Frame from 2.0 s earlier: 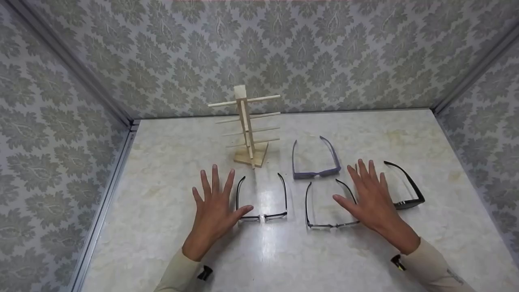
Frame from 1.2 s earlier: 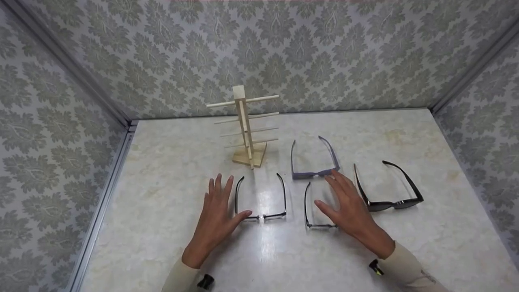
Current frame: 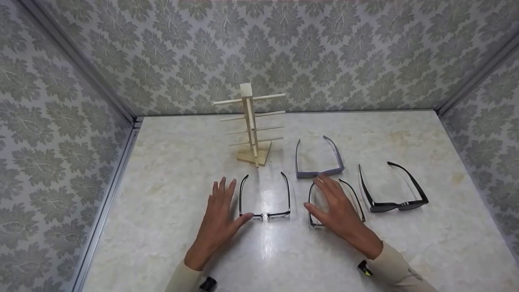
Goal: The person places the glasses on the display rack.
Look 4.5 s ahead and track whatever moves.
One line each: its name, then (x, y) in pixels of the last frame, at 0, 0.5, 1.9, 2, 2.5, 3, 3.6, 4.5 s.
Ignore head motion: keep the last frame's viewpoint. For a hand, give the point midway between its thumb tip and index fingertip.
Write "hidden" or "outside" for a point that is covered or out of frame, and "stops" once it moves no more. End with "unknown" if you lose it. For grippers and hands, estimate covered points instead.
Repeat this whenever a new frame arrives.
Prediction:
thin black-framed glasses: (265, 211) (265, 211) (265, 211) (265, 212) (265, 211) (264, 209) (263, 203) (265, 191)
left hand: (239, 195) (240, 196) (243, 203) (243, 203) (245, 207) (242, 203) (240, 196) (241, 186)
right hand: (304, 190) (298, 192) (280, 201) (279, 203) (278, 204) (278, 201) (279, 193) (282, 181)

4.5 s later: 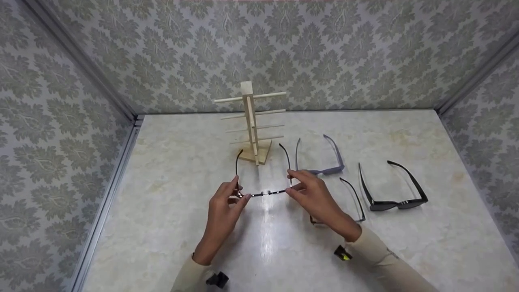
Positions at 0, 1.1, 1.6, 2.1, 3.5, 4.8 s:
thin black-framed glasses: (265, 189) (263, 176) (262, 171) (261, 166) (256, 159) (256, 158)
left hand: (241, 184) (238, 169) (238, 164) (238, 160) (233, 151) (226, 156)
right hand: (282, 179) (278, 165) (278, 160) (277, 156) (272, 148) (283, 149)

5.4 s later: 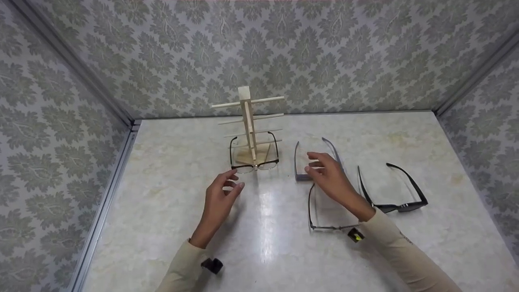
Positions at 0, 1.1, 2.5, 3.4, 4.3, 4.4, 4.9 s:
tortoiseshell-framed glasses: (335, 225) (335, 225) (335, 225) (335, 224) (323, 219) (320, 219) (310, 215)
left hand: (236, 175) (262, 191) (302, 208) (311, 214) (297, 209) (296, 208) (286, 204)
right hand: (301, 159) (329, 174) (343, 199) (345, 208) (336, 205) (334, 205) (325, 200)

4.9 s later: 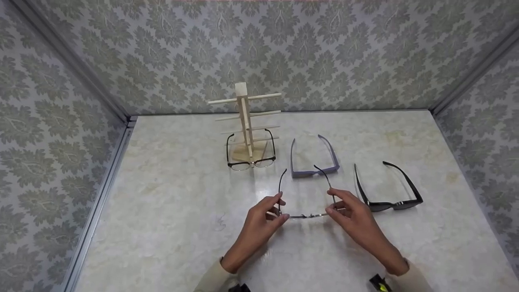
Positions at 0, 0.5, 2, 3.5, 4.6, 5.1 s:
tortoiseshell-framed glasses: (307, 213) (297, 206) (280, 192) (269, 189) (263, 182) (263, 176)
left hand: (282, 202) (272, 194) (253, 182) (242, 180) (236, 170) (236, 164)
right hand: (322, 198) (313, 192) (295, 177) (285, 173) (279, 166) (278, 160)

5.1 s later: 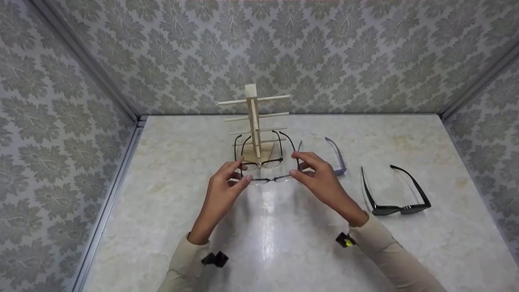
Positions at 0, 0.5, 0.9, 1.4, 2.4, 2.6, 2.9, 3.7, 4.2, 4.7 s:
tortoiseshell-framed glasses: (270, 176) (267, 170) (264, 164) (264, 159) (260, 151) stops
left hand: (244, 164) (241, 158) (239, 153) (238, 147) (235, 139) (235, 139) (234, 139) (233, 138) (225, 153) (237, 169)
right hand: (285, 161) (283, 155) (280, 150) (278, 145) (274, 136) (274, 135) (273, 136) (272, 135) (291, 142) (306, 154)

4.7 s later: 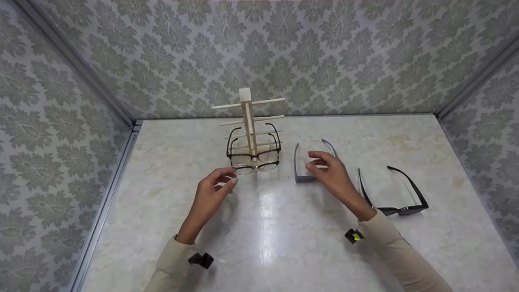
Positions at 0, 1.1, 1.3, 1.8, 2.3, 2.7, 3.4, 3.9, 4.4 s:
purple sunglasses: (319, 174) (319, 174) (319, 174) (319, 174) (319, 174) (319, 174) (318, 174) (314, 179) (314, 183)
left hand: (233, 173) (267, 189) (271, 190) (282, 187) (290, 179) (294, 172) (296, 169) (291, 174) (288, 177)
right hand: (302, 157) (331, 167) (331, 169) (333, 170) (334, 169) (334, 168) (330, 167) (329, 170) (327, 172)

